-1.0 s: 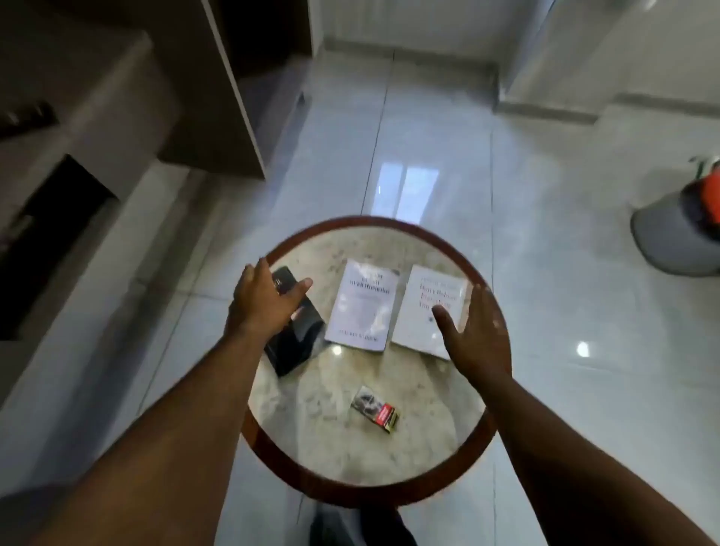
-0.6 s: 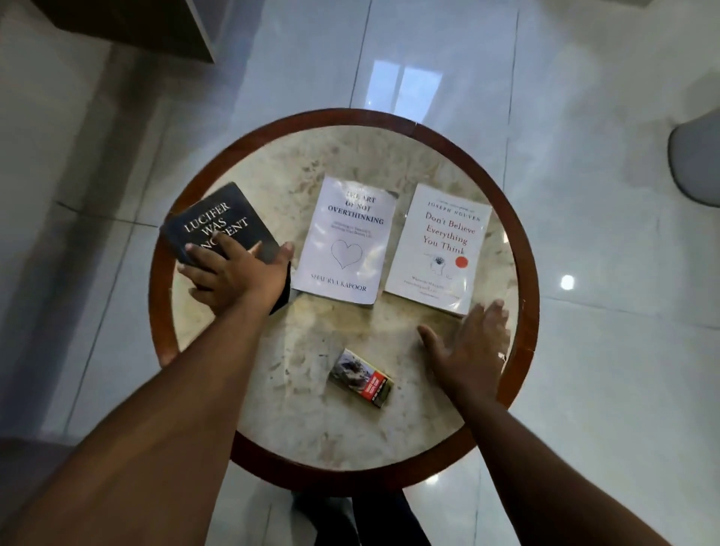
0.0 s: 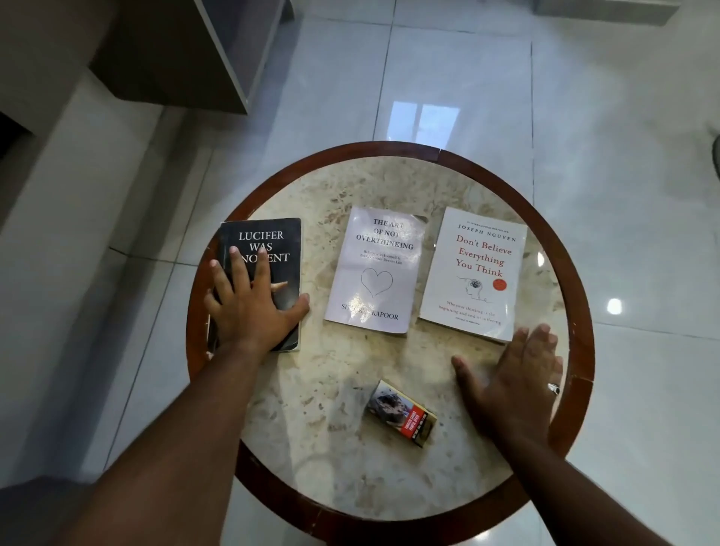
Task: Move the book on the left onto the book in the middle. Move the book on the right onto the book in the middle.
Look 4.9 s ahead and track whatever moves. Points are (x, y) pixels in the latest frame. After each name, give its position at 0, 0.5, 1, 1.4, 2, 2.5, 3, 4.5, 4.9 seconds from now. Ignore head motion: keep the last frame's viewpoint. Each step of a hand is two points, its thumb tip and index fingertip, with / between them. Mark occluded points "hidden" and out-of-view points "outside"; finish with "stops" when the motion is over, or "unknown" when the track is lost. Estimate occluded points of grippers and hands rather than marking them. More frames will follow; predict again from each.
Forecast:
lavender book 'The Art of Not Overthinking': (376, 269) (376, 269) (388, 281) (265, 272) (271, 281) (275, 290) (315, 310) stops
white book 'Don't Believe Everything You Think': (474, 274) (474, 274) (474, 274) (474, 274) (474, 274) (474, 274) (474, 274) (263, 280) (267, 279)
left hand: (308, 293)/(259, 250) (423, 299)/(366, 238) (427, 297)/(346, 235) (313, 268)/(214, 216) (316, 268)/(240, 245) (317, 278)/(233, 255) (526, 293)/(451, 230) (308, 277)/(220, 255) (260, 250)/(237, 267)
right hand: (459, 358)/(526, 328) (461, 359)/(529, 330) (459, 356)/(525, 327) (434, 373)/(503, 346) (470, 372)/(539, 347) (469, 370)/(538, 345) (474, 368)/(539, 345) (466, 367)/(539, 347) (371, 273)/(406, 261)

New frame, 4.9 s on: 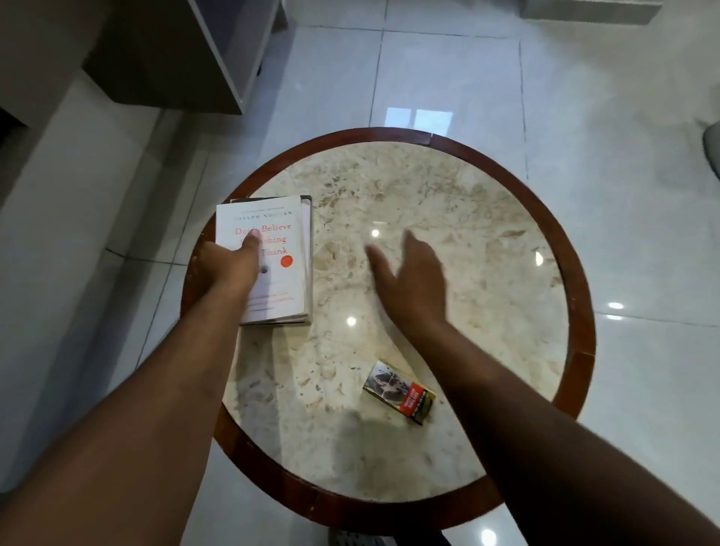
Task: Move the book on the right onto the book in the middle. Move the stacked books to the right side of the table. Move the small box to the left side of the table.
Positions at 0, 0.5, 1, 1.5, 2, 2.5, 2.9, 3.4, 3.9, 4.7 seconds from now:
black book 'Lucifer Was Innocent': hidden hidden (369, 183) (450, 132) (498, 184) (503, 204) (503, 204) (503, 204) (503, 204) hidden
lavender book 'The Art of Not Overthinking': (306, 259) (340, 225) (366, 198) hidden hidden hidden (528, 305) (528, 305) (528, 305) hidden
white book 'Don't Believe Everything You Think': (262, 259) (302, 246) (365, 240) (444, 224) (477, 258) (478, 257) (478, 257) (478, 257) (478, 257) (475, 250)
small red and gold box: (399, 392) (399, 392) (399, 392) (399, 392) (399, 392) (399, 392) (379, 382) (287, 306) stops
left hand: (255, 230)/(232, 249) (284, 198)/(277, 225) (329, 214)/(315, 205) (413, 174)/(411, 210) (443, 252)/(435, 255) (472, 394)/(392, 341) (405, 423)/(363, 355) (297, 351)/(285, 276) (348, 338)/(317, 250) (493, 313)/(464, 263)
right hand: (367, 248)/(402, 238) (332, 185)/(343, 212) (412, 220)/(418, 203) (491, 168)/(473, 199) (517, 214)/(511, 242) (507, 347)/(528, 325) (462, 402)/(512, 356) (457, 403)/(515, 353) (463, 398)/(515, 351) (466, 398)/(512, 354)

